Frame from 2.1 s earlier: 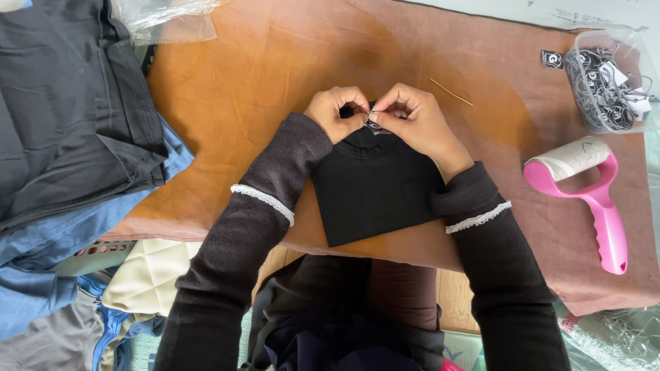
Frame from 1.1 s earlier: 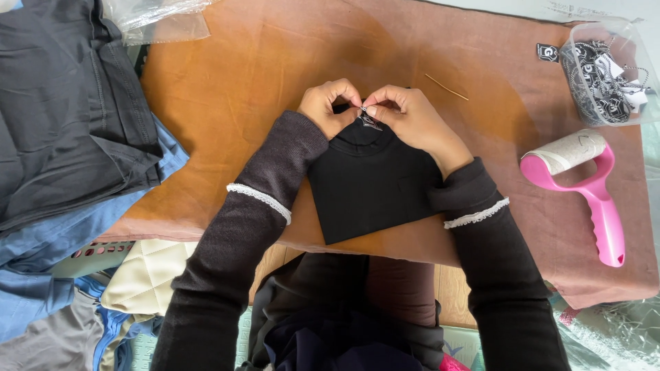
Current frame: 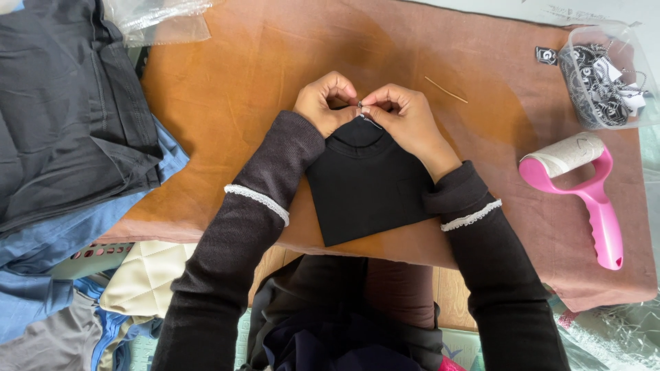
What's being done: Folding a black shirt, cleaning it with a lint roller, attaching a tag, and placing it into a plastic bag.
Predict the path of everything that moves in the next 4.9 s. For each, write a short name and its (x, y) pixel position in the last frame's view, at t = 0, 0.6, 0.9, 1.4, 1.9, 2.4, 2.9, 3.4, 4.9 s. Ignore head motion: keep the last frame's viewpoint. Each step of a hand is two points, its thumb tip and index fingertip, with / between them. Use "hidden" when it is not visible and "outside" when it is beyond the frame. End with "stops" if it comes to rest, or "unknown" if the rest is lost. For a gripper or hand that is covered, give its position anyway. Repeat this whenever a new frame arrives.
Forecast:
black and white G logo tag: (367, 117) (366, 115) (363, 114) (361, 131) (375, 113) (372, 125) (372, 126) (368, 129) (366, 127)
right hand: (364, 111)/(365, 103) (370, 112)/(369, 100) (365, 116)/(365, 101) (361, 121)/(364, 99) (367, 125)/(366, 103) (366, 116)/(368, 109) stops

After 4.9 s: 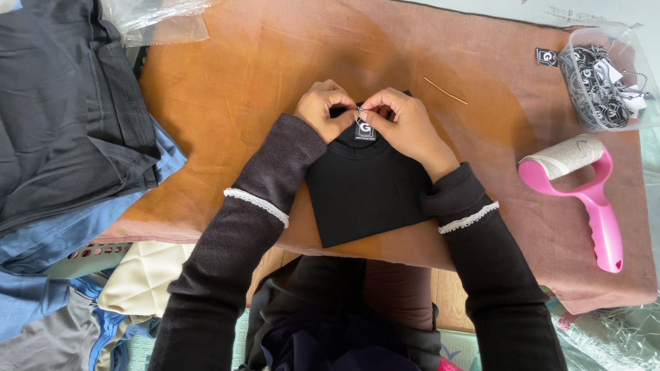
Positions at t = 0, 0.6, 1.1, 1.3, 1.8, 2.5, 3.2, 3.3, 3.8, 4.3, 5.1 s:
black and white G logo tag: (365, 129) (368, 133) (365, 133) (365, 134) (364, 135) (372, 139) (374, 139) (374, 139) (376, 137) (381, 141) (381, 141)
left hand: (355, 115)/(352, 113) (348, 112)/(350, 113) (348, 118)/(346, 118) (356, 121)/(350, 121) (353, 119)/(348, 122) (351, 121)/(348, 119) (353, 120)/(356, 119) (352, 117)/(357, 119) (352, 119)/(361, 115) (377, 229)/(368, 172) (250, 277)/(213, 229)
right hand: (365, 116)/(366, 113) (367, 122)/(367, 117) (367, 120)/(365, 117) (367, 121)/(361, 114) (366, 128)/(364, 119) (370, 133)/(373, 124) (367, 131)/(369, 122) (366, 131)/(369, 123) (375, 129)/(374, 118) (388, 202)/(395, 152) (398, 214)/(396, 160)

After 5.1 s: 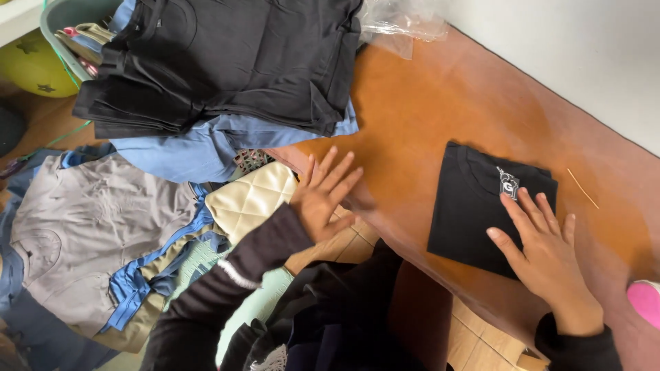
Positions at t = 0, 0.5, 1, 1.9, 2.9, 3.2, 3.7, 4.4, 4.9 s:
folded black shirt: (490, 211) (490, 211) (490, 211) (490, 211) (490, 211) (490, 211) (490, 211) (479, 220) outside
black and white G logo tag: (508, 187) (508, 187) (508, 187) (508, 187) (508, 187) (508, 187) (508, 187) (508, 187) outside
clear plastic bag: hidden hidden hidden outside (438, 184) (418, 173) (427, 177) (429, 199) (482, 186)
thin wooden-colored stick: (583, 189) (583, 189) (583, 189) (583, 189) (583, 189) (583, 189) (622, 218) (655, 234) (655, 234)
left hand: (359, 222)/(361, 172) (395, 134)/(400, 106) (384, 56)/(381, 33) (364, 63)/(345, 20) (373, 192)/(383, 148) (364, 194)/(355, 150) (406, 235)/(409, 192) (357, 211)/(378, 193) (441, 186)/(464, 149)
right hand: (493, 236)/(507, 199) (501, 238)/(515, 199) (439, 78)/(444, 58) outside (508, 263)/(507, 240) (547, 230)/(557, 204) (596, 229)/(608, 231) (505, 192)/(518, 183) outside

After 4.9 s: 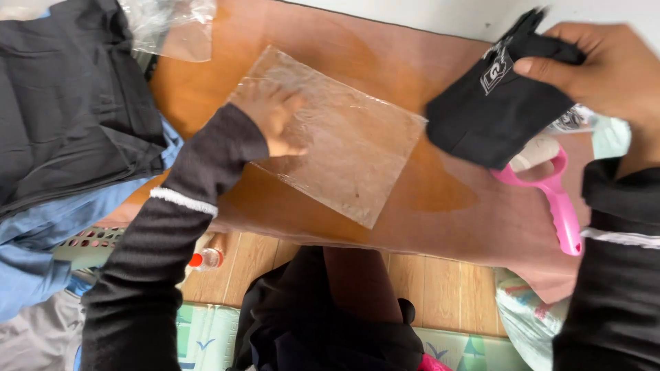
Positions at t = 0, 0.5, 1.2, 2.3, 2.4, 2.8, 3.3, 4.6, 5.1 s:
folded black shirt: (500, 101) (421, 178) (358, 168) (382, 157) (417, 158) (505, 193) (485, 198) (394, 197) (410, 195)
black and white G logo tag: (496, 71) (437, 146) hidden hidden hidden (486, 237) (475, 242) hidden hidden
clear plastic bag: (325, 134) (284, 123) (284, 123) (284, 123) (296, 143) (320, 109) (279, 108) (306, 124) (328, 116)
left hand: (305, 149)/(308, 103) (366, 153)/(373, 79) (333, 217)/(343, 209) (311, 158)/(328, 147) (299, 149)/(312, 130) (339, 120)/(330, 118) (284, 162)/(257, 154) (316, 163)/(320, 155) (354, 183)/(353, 178)
right hand: (521, 71)/(525, 63) (492, 126)/(478, 106) (402, 162)/(413, 143) (401, 169)/(398, 149) (435, 178)/(430, 156) (534, 218)/(537, 195) (518, 226)/(516, 205) (432, 227)/(420, 207) (440, 221)/(431, 201)

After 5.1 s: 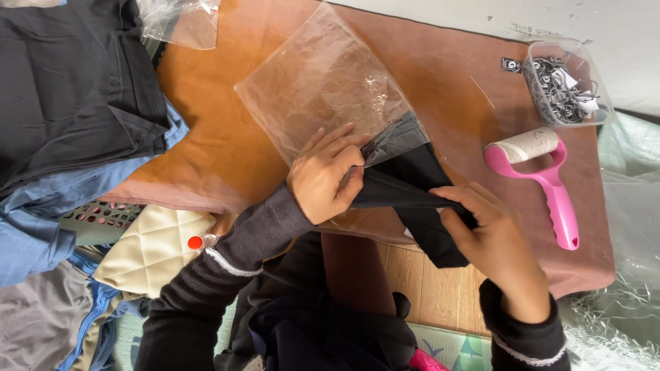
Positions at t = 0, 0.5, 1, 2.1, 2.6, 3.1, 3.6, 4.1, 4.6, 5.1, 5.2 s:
folded black shirt: (412, 188) (417, 173) (414, 167) (373, 158) (368, 155) (386, 167) (419, 134) (359, 115) (356, 90) (387, 73) (376, 133)
black and white G logo tag: hidden hidden hidden hidden hidden hidden hidden (372, 161) (385, 138) (405, 122) (412, 172)
clear plastic bag: (330, 103) (361, 85) (409, 95) (343, 109) (341, 107) (353, 108) (404, 109) (368, 84) (369, 86) (432, 125) (409, 160)
left hand: (355, 173)/(354, 168) (420, 193)/(418, 179) (378, 164)/(352, 117) (350, 200)/(342, 181) (348, 193)/(340, 171) (338, 170)/(341, 163) (288, 78)/(307, 92) (255, 23)/(277, 35) outside/(268, 7) (277, 229)/(257, 155) (286, 204)/(282, 125)
right hand: (442, 215)/(433, 194) (437, 206)/(438, 190) (435, 170)/(435, 157) (368, 209)/(361, 182) (414, 189)/(413, 164) (443, 139)/(435, 127) (507, 83)/(502, 72) (468, 48)/(458, 53) (484, 32)/(465, 8) (582, 57)/(574, 42) (550, 143)/(549, 112)

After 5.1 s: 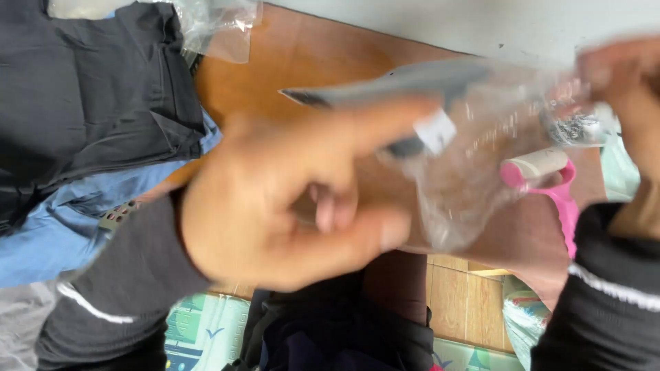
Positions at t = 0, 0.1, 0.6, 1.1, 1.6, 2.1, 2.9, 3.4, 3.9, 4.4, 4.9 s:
folded black shirt: (423, 88) (406, 141) (390, 161) (376, 173) (384, 182) (396, 177) (392, 175) (395, 172) (384, 161) (393, 156) (405, 152)
black and white G logo tag: (435, 131) (437, 176) (431, 190) (429, 184) (432, 178) (455, 189) hidden hidden hidden hidden hidden
clear plastic bag: (459, 134) (434, 165) (408, 182) (390, 174) (394, 179) (404, 178) (400, 177) (400, 174) (402, 172) (403, 170) (411, 173)
left hand: (377, 198)/(380, 134) (361, 188)/(371, 120) (359, 172)/(359, 138) (410, 161)/(412, 138) (423, 152)/(422, 140) (439, 149)/(437, 145) (441, 151)/(446, 148) (445, 150)/(451, 145) (344, 157)/(332, 133) (343, 147)/(345, 128) (366, 126)/(368, 111)
right hand: (594, 78)/(586, 66) (564, 150)/(563, 124) (471, 243)/(464, 228) (455, 210)/(459, 180) (439, 193)/(444, 168) (453, 197)/(463, 176) (447, 197)/(443, 189) (439, 192)/(440, 186) (436, 197)/(431, 186) (431, 196)/(440, 190) (434, 191)/(438, 186)

